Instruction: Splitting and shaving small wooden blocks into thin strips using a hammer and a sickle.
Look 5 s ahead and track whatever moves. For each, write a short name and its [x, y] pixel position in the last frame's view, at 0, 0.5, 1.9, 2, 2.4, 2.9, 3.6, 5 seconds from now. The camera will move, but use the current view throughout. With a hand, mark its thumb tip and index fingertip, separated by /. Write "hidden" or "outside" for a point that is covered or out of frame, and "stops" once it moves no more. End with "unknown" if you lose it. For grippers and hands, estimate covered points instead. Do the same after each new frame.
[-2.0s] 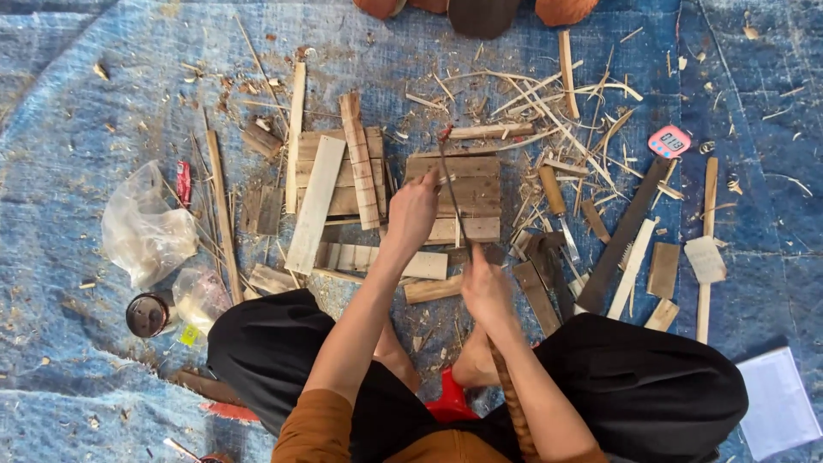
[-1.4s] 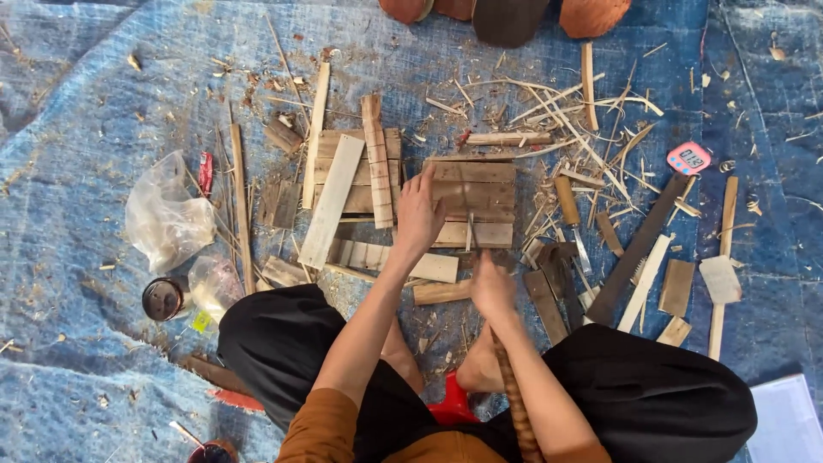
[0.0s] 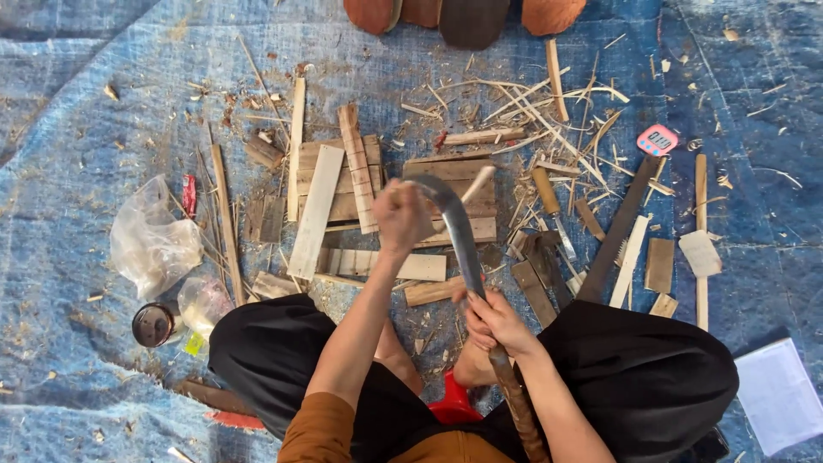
sickle with long wooden handle: [477, 293] [493, 295] [448, 329] [454, 320] [475, 298] [458, 320] [500, 298] [454, 276]
short pale wooden slat: [422, 195] [409, 207] [419, 238] [418, 243] [407, 253] [414, 254] [407, 264] [419, 208]
left hand: [410, 180]/[414, 203] [368, 163]/[379, 167] [430, 230]/[432, 235] [432, 223]/[440, 226] [432, 226]/[420, 243] [436, 220]/[425, 243] [421, 228]/[429, 243] [410, 212]/[408, 206]
right hand: [468, 283]/[475, 319] [483, 297]/[471, 298] [461, 336]/[445, 283] [455, 325]/[447, 279] [467, 314]/[459, 271] [452, 322]/[443, 278] [489, 298]/[483, 262] [444, 265]/[435, 260]

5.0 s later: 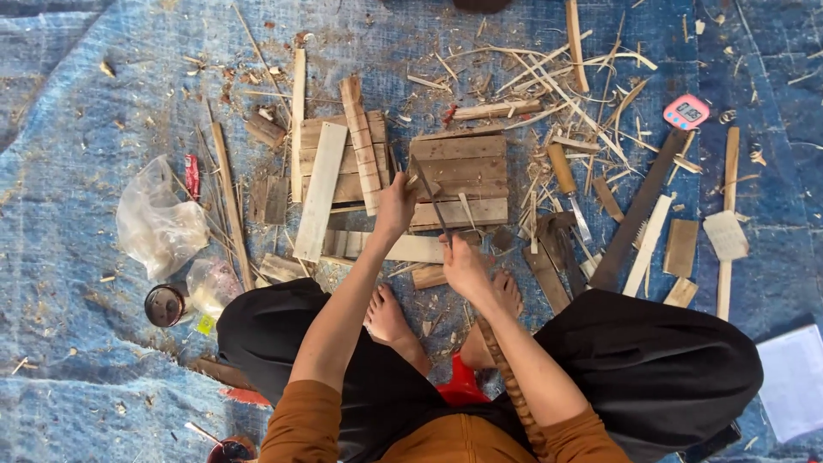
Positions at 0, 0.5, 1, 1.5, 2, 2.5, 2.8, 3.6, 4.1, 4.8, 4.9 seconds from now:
left hand: [412, 191]/[410, 185] [405, 206]/[407, 202] [409, 206]/[412, 201] stops
right hand: [448, 246]/[439, 241] [440, 259]/[437, 247] [445, 255]/[441, 240] [446, 260]/[447, 243] [451, 264]/[452, 246] [446, 259]/[445, 244] [450, 255]/[437, 246] stops

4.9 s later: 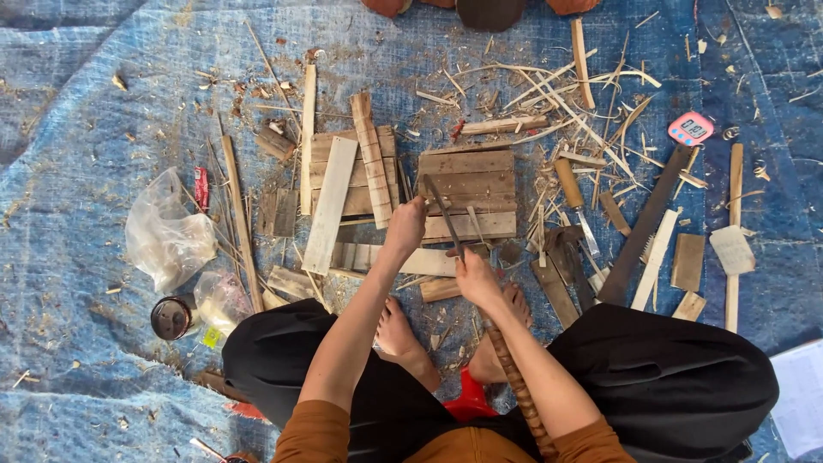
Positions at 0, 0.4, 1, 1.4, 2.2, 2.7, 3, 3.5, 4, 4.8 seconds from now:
sickle with long wooden handle: [467, 268] [466, 264] [474, 258] [496, 282] [477, 297] [493, 280] [483, 293] [521, 278] [500, 286] [470, 311]
short pale wooden slat: [433, 206] [433, 201] [444, 184] [454, 186] [432, 194] [431, 200] [432, 199] [435, 223] [444, 232] [417, 241]
left hand: [422, 208]/[423, 210] [421, 208]/[423, 210] [428, 198]/[436, 193] [431, 199]/[442, 184] [417, 207]/[416, 208] [416, 210]/[416, 214] [420, 212]/[419, 218] [415, 207]/[416, 207] [435, 207]/[439, 212] [419, 215]/[423, 243]
right hand: [461, 259]/[451, 255] [461, 259]/[458, 248] [470, 259]/[472, 236] [481, 276]/[458, 261] [468, 291]/[449, 277] [484, 274]/[470, 274] [476, 289]/[455, 275] [498, 253]/[486, 277] [470, 269]/[470, 262] [460, 302]/[478, 283]

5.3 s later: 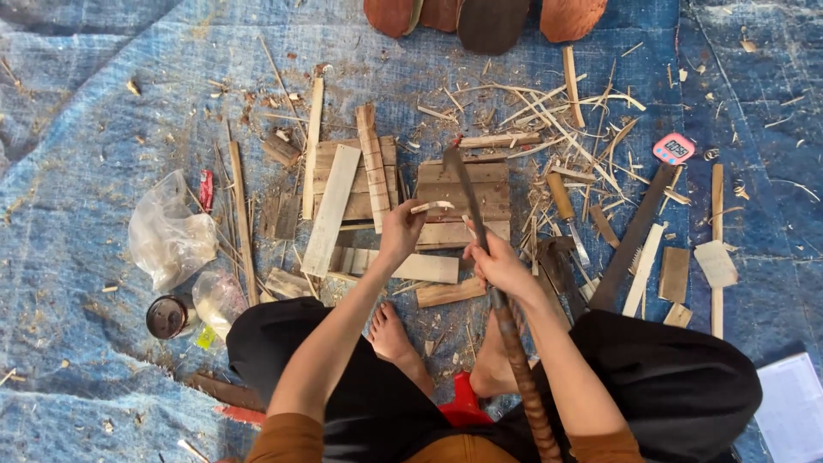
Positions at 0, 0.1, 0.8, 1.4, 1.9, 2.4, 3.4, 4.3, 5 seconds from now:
sickle with long wooden handle: [494, 283] [478, 284] [458, 282] [461, 302] [463, 315] [466, 312] [476, 307] [470, 235] [472, 223]
short pale wooden slat: [431, 208] [426, 210] [425, 222] [416, 237] [414, 238] [421, 238] [427, 232] [435, 166] [434, 177]
left hand: [422, 213]/[424, 208] [419, 215]/[422, 211] [416, 234]/[415, 236] [415, 241]/[412, 245] [415, 242]/[413, 242] [420, 240]/[416, 247] [424, 234]/[425, 238] [430, 171]/[430, 176] [425, 181]/[422, 184]
right hand: [470, 244]/[463, 230] [458, 227]/[451, 247] [428, 243]/[434, 225] [452, 300]/[451, 293] [457, 314]/[456, 303] [461, 310]/[460, 301] [465, 304]/[456, 298] [466, 226]/[460, 225] [463, 211]/[455, 205]

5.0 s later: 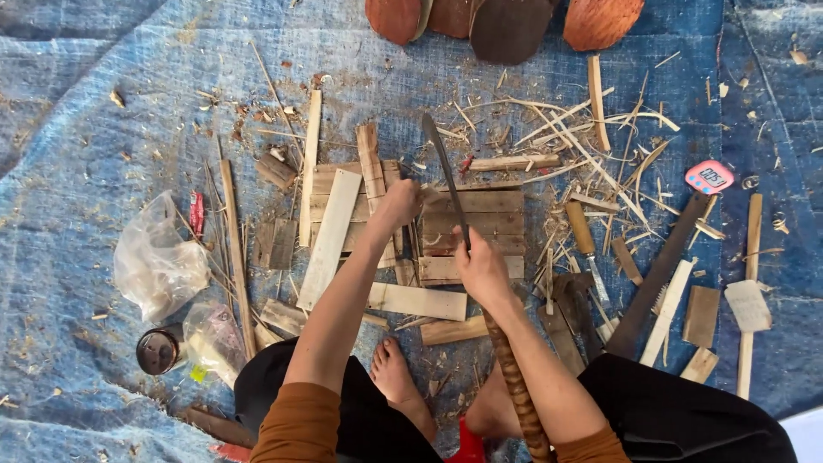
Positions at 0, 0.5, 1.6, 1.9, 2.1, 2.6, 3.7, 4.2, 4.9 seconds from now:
sickle with long wooden handle: [472, 261] [466, 268] [472, 260] [467, 263] [482, 258] [532, 283] [532, 313] [530, 311] [503, 296]
short pale wooden slat: [433, 195] [432, 193] [430, 191] [428, 189] [429, 188] [465, 234] [396, 218] [416, 220] [445, 197]
left hand: [423, 200]/[420, 202] [422, 198]/[420, 201] [420, 200]/[417, 200] [422, 198]/[420, 199] [419, 191]/[421, 194] [443, 218]/[443, 231] [375, 207]/[373, 196] [404, 215]/[402, 197] [443, 204]/[445, 199]
right hand: [462, 248]/[454, 238] [461, 258]/[459, 249] [465, 256]/[461, 249] [464, 258]/[461, 254] [469, 252]/[463, 246] [504, 266]/[503, 259] [509, 293]/[493, 284] [507, 294]/[497, 270] [492, 282]/[487, 267]

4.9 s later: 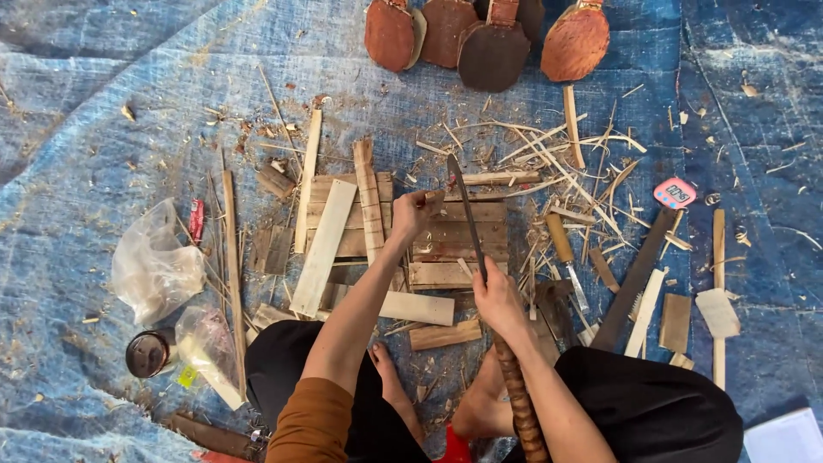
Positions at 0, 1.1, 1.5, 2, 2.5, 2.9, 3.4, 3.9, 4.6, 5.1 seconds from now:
sickle with long wooden handle: [487, 286] [477, 284] [477, 287] [476, 290] [478, 284] [485, 289] [487, 282] [490, 285] [480, 277] [476, 257]
short pale wooden slat: [435, 201] [436, 204] [437, 204] [436, 209] [440, 206] [444, 197] [448, 190] [446, 182] hidden hidden
left hand: [433, 208]/[435, 203] [429, 211]/[431, 209] [432, 209]/[432, 210] [431, 210]/[431, 214] [436, 209]/[435, 211] [437, 204]/[442, 208] [442, 201]/[445, 195] [436, 195]/[434, 184] [382, 233]/[383, 207] [372, 257]/[374, 222]
right hand: [478, 272]/[473, 260] [467, 275]/[462, 262] [467, 275]/[462, 262] [471, 278]/[460, 265] [471, 278]/[462, 268] [476, 281]/[465, 268] [481, 278]/[469, 264] [483, 278]/[481, 262] [473, 270]/[467, 264] [468, 253]/[462, 249]

